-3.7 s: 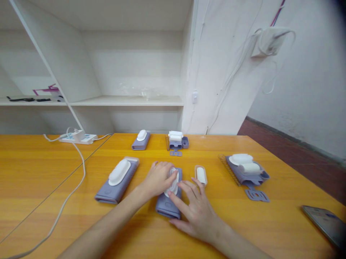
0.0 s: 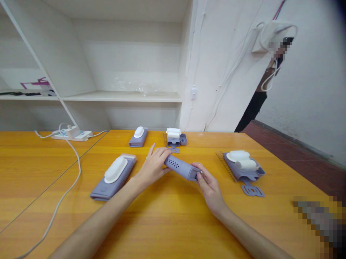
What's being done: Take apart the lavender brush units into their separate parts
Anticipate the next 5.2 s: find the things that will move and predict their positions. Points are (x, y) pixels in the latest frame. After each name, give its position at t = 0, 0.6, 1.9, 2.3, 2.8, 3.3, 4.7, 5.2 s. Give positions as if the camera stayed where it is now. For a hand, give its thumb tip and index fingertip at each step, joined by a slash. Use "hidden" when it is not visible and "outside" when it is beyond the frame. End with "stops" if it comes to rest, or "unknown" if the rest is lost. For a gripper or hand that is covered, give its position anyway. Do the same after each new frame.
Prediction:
lavender brush body: (179, 167) (176, 177) (178, 167) (173, 157) (170, 138) (167, 142) stops
lavender end cap: (193, 173) (179, 201) (180, 188) (177, 186) (176, 199) (178, 189) (178, 185) (176, 187)
left hand: (169, 166)/(174, 153) (168, 159)/(172, 151) (176, 151)/(167, 145) (168, 141)/(163, 143) (163, 128)/(156, 131) (161, 130)/(155, 132) stops
right hand: (198, 173)/(192, 166) (179, 202)/(175, 179) (178, 187)/(177, 180) (178, 191)/(177, 184) (175, 203)/(176, 196) (177, 195)/(178, 189) (176, 194)/(178, 181) (177, 196)/(177, 179)

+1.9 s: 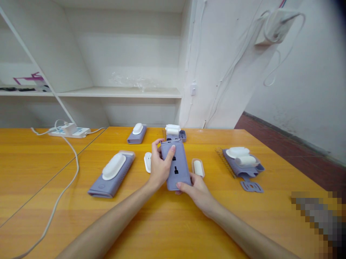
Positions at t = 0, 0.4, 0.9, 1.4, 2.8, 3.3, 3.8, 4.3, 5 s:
lavender brush body: (176, 164) (171, 153) (169, 134) (165, 138) (168, 140) (167, 140) (164, 140) (171, 156) (173, 151)
lavender end cap: (179, 184) (176, 183) (174, 196) (177, 186) (176, 182) (175, 184) (174, 188) stops
left hand: (174, 147)/(166, 141) (167, 137)/(162, 140) (161, 124)/(155, 128) (159, 126)/(153, 128) (161, 127)/(154, 129) (161, 127)/(154, 129) (161, 128)/(154, 129) (175, 145)/(168, 144) (173, 139)/(166, 141)
right hand: (177, 183)/(175, 177) (176, 187)/(175, 181) (174, 200)/(174, 192) (176, 192)/(176, 185) (175, 190)/(177, 178) (175, 193)/(176, 176) (175, 193)/(176, 173) (174, 195)/(172, 180) (180, 184)/(181, 168)

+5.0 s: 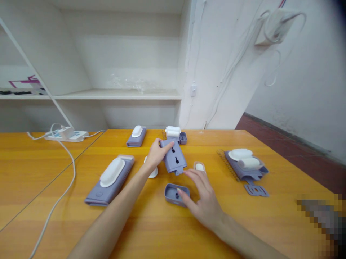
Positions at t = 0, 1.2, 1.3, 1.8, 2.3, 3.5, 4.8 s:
lavender brush body: (174, 156) (220, 137) stops
white oval brush head: (152, 170) (152, 170) (152, 170) (152, 170) (152, 170) (149, 168) (222, 133)
lavender end cap: (177, 194) (179, 196) (180, 196) (180, 197) (184, 191) (185, 213) (185, 213)
left hand: (174, 143)/(166, 144) (174, 206)/(180, 191) (173, 206)/(179, 193) (175, 207)/(175, 199) (167, 199)/(169, 194) (171, 211)/(172, 204) (169, 208)/(171, 202)
right hand: (182, 191)/(183, 174) (216, 138)/(225, 134) (216, 139)/(224, 136) (188, 157)/(187, 156) (182, 191)/(178, 181) (158, 176)/(144, 163) (226, 134)/(222, 130)

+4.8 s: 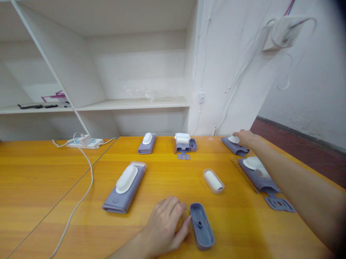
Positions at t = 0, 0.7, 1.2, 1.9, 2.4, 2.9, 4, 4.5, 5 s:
lavender end cap: (202, 225) (202, 225) (202, 225) (202, 225) (202, 225) (202, 225) (243, 143) (260, 151) (251, 148)
white roller in clear cap: (214, 181) (214, 181) (214, 181) (214, 181) (218, 172) (238, 143) hidden (240, 144) (240, 144)
left hand: (185, 219)/(186, 213) (186, 218)/(187, 213) (185, 217)/(187, 212) (184, 216)/(187, 211) (185, 216)/(187, 210) (185, 215)/(187, 210) (183, 214)/(185, 210) (183, 213)/(185, 210) (181, 209)/(182, 204)

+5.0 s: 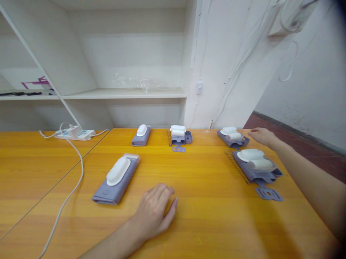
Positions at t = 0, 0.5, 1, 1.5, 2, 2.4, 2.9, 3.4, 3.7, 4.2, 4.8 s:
lavender brush body: (116, 181) (123, 181) (185, 178) (183, 172) (169, 159) (177, 161) (177, 157) (174, 160) (172, 159) (178, 154) (178, 160)
white oval brush head: (118, 170) (123, 167) (181, 170) (181, 164) (167, 153) (175, 155) (174, 151) (170, 154) (168, 153) (176, 148) (179, 151)
clear plastic cap: (131, 156) (132, 157) (198, 174) (198, 170) (199, 166) (198, 169) (197, 173) stops
white lint roller: hidden hidden (199, 173) (198, 169) (185, 154) (194, 159) (201, 152) (202, 160) (198, 170) stops
left hand: (172, 200)/(174, 195) (133, 171)/(120, 161) (181, 192)/(181, 164) (183, 182)/(180, 158) (171, 166)/(164, 147) (177, 170)/(173, 147) (180, 167)/(169, 141) (175, 171)/(166, 145) (173, 169)/(165, 144) (180, 156)/(168, 139) (175, 144)/(181, 150)
right hand: (248, 131)/(250, 132) (233, 187)/(225, 177) (194, 192)/(191, 161) (193, 185)/(188, 164) (196, 173)/(198, 155) (188, 172)/(192, 158) (191, 165)/(204, 152) (199, 168)/(204, 159) (198, 165)/(198, 147) (188, 143)/(185, 141) (181, 155)/(182, 139)

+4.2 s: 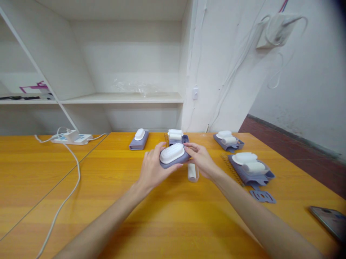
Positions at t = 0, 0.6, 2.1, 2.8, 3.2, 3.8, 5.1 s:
lavender brush body: (175, 158) (175, 164) (181, 165) (175, 161) (169, 158) (171, 158) (172, 158)
white oval brush head: (172, 153) (176, 156) (183, 160) (175, 153) (169, 150) (173, 151) (173, 156)
left hand: (177, 160)/(165, 143) (172, 148)/(178, 154) (178, 147)/(182, 155) (170, 144)/(175, 151) (166, 142)/(171, 145) (168, 144)/(172, 148) (168, 149)/(171, 151)
right hand: (184, 147)/(182, 145) (177, 159)/(178, 143) (180, 140)/(180, 143) (168, 160)/(171, 142) (166, 179)/(165, 135) (167, 178)/(166, 139) (175, 142)/(174, 143)

